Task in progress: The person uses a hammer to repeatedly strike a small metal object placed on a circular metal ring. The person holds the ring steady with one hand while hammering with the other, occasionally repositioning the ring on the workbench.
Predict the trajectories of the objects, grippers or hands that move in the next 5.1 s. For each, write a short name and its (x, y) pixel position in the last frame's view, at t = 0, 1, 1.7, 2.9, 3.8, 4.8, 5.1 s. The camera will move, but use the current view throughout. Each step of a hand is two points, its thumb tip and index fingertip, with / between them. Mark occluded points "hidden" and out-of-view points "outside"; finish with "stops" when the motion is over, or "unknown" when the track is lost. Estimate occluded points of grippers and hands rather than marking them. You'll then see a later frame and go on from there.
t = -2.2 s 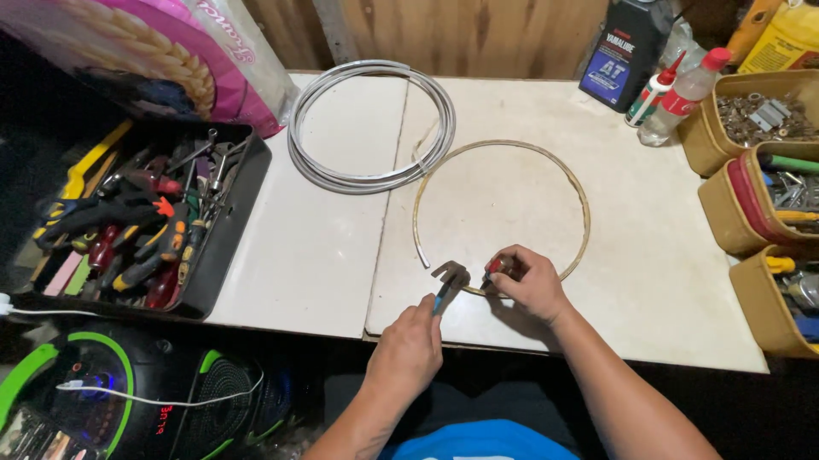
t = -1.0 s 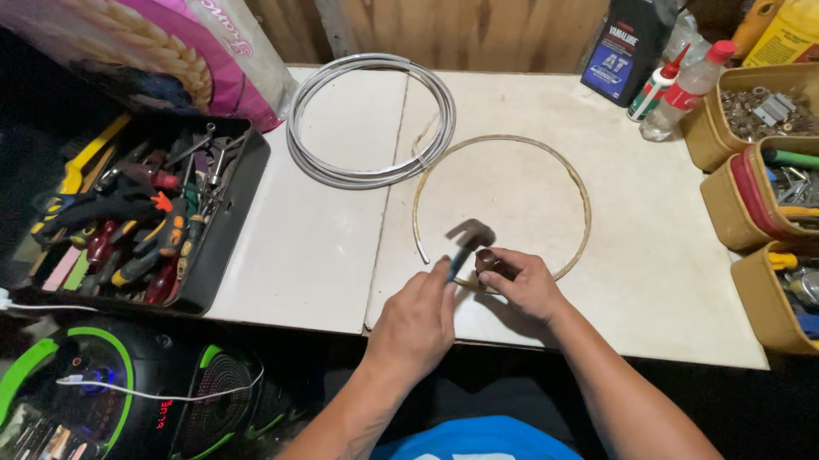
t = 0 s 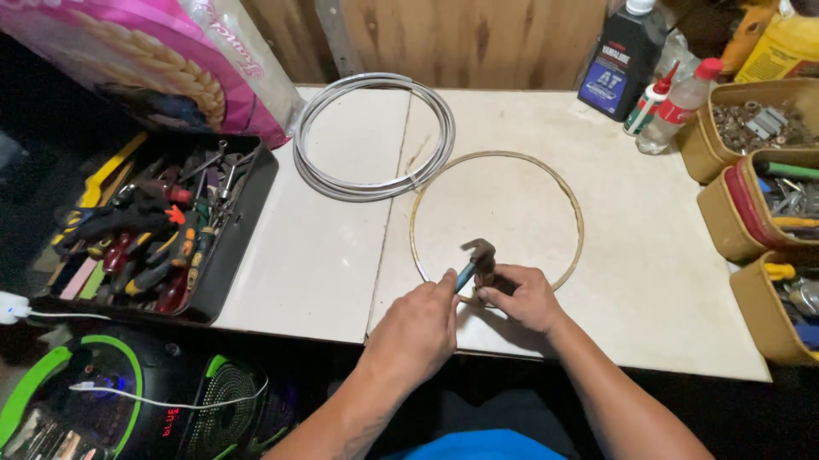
claw hammer with blue handle: (471, 266) (451, 306) (442, 306) (500, 327) (457, 290) (451, 284) (452, 283)
stubby red-handled screwdriver: (485, 277) (485, 284) (498, 264) (500, 261) (496, 276) (495, 290) (501, 280)
open yellowish metal ring: (496, 230) (496, 230) (546, 230) (550, 229) (527, 231) stops
left hand: (458, 301)/(455, 267) (441, 338)/(435, 308) (430, 338)/(430, 310) (480, 353)/(485, 331) (444, 325)/(442, 298) (440, 318)/(437, 293) (440, 317)/(438, 293)
right hand: (481, 292)/(483, 286) (479, 294)/(477, 275) (490, 275)/(500, 265) (497, 271)/(496, 259) (488, 290)/(490, 267) (488, 301)/(491, 274) (497, 292)/(496, 272)

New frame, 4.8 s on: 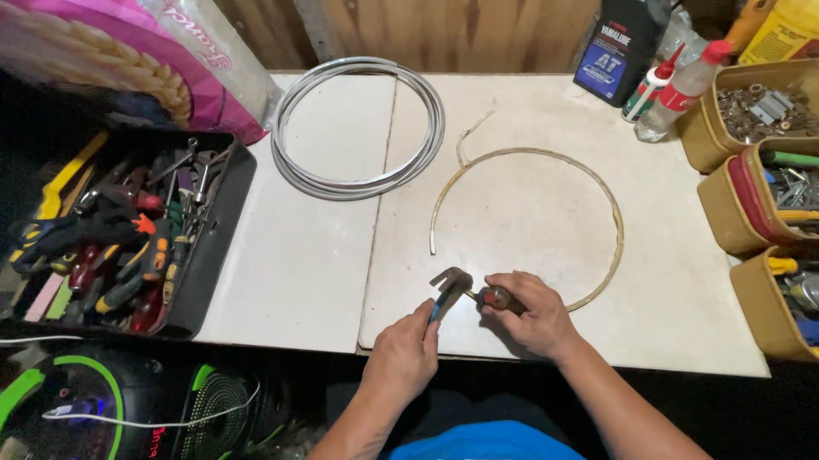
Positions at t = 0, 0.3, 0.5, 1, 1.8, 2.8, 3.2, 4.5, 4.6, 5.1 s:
claw hammer with blue handle: (447, 291) (447, 291) (448, 292) (447, 292) (448, 293) (464, 287) (459, 288) (442, 297) stops
stubby red-handled screwdriver: (493, 298) (499, 285) (497, 286) (500, 277) (492, 280) (480, 291) (479, 292) (508, 299) (504, 293) (498, 284)
right hand: (485, 309)/(488, 281) (494, 298)/(493, 276) (497, 296)/(494, 275) (502, 284)/(500, 268) (485, 294)/(484, 283) (487, 303)/(484, 298) (476, 304)/(479, 298) (498, 311)/(504, 288) (499, 307)/(514, 279) (500, 294)/(505, 267)

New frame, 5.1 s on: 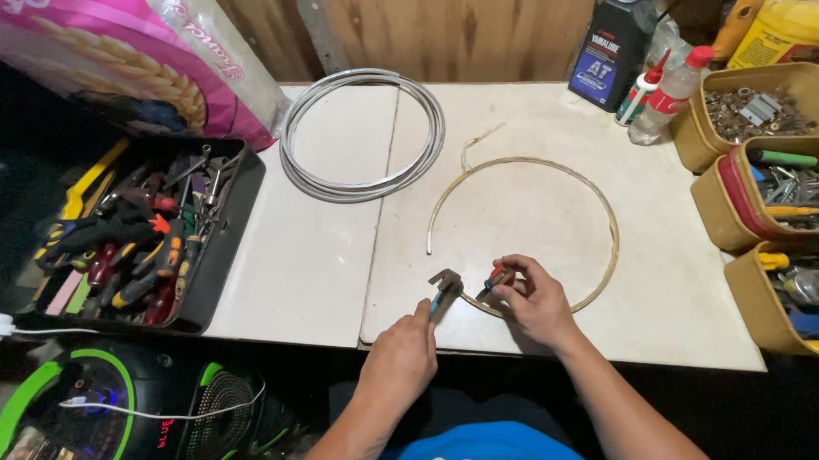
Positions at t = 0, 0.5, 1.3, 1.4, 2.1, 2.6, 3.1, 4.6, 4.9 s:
claw hammer with blue handle: (443, 291) (443, 292) (463, 273) (461, 278) (442, 294) stops
stubby red-handled screwdriver: (495, 279) (484, 280) (479, 285) (477, 287) (479, 283) (493, 291) (488, 276) stops
left hand: (430, 332)/(426, 301) (430, 332)/(427, 301) (444, 321)/(440, 280) (444, 322)/(440, 282) (432, 332)/(429, 301) stops
right hand: (498, 287)/(503, 262) (480, 292)/(480, 268) (483, 299)/(475, 276) (481, 301)/(475, 276) (476, 302)/(473, 273) (488, 307)/(487, 287) (487, 285)/(483, 265) (491, 278)/(487, 255) (490, 281)/(486, 258)

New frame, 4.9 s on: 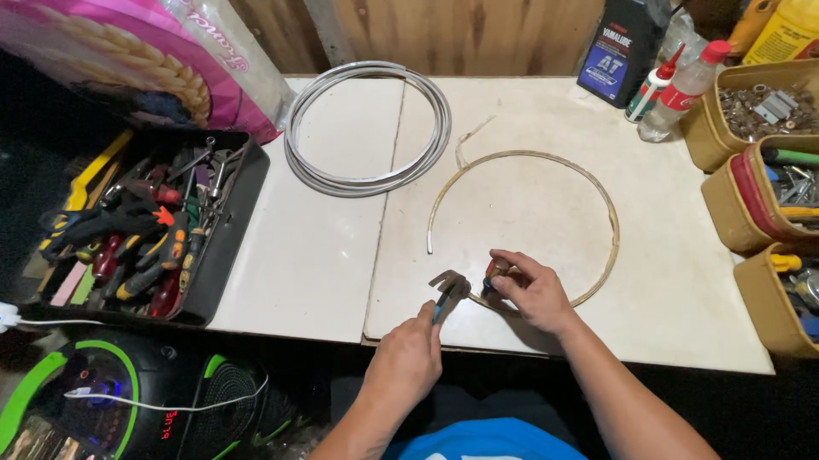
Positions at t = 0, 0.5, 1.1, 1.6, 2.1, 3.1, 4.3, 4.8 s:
claw hammer with blue handle: (447, 294) (444, 291) (464, 283) (445, 297) (444, 297) (444, 296) (475, 282) (444, 307)
stubby red-handled screwdriver: (495, 271) (488, 281) (483, 290) (486, 289) (501, 278) (493, 279) (487, 297) (488, 295)
left hand: (437, 333)/(431, 303) (434, 326)/(430, 298) (450, 330)/(446, 288) (435, 332)/(428, 300) (435, 334)/(429, 303) (435, 334)/(429, 304) (452, 331)/(452, 292) (434, 343)/(429, 311)
right hand: (494, 280)/(491, 256) (485, 296)/(479, 267) (482, 304)/(475, 286) (483, 305)/(479, 280) (499, 289)/(494, 268) (491, 289)/(485, 269) (479, 311)/(481, 304) (482, 313)/(481, 293)

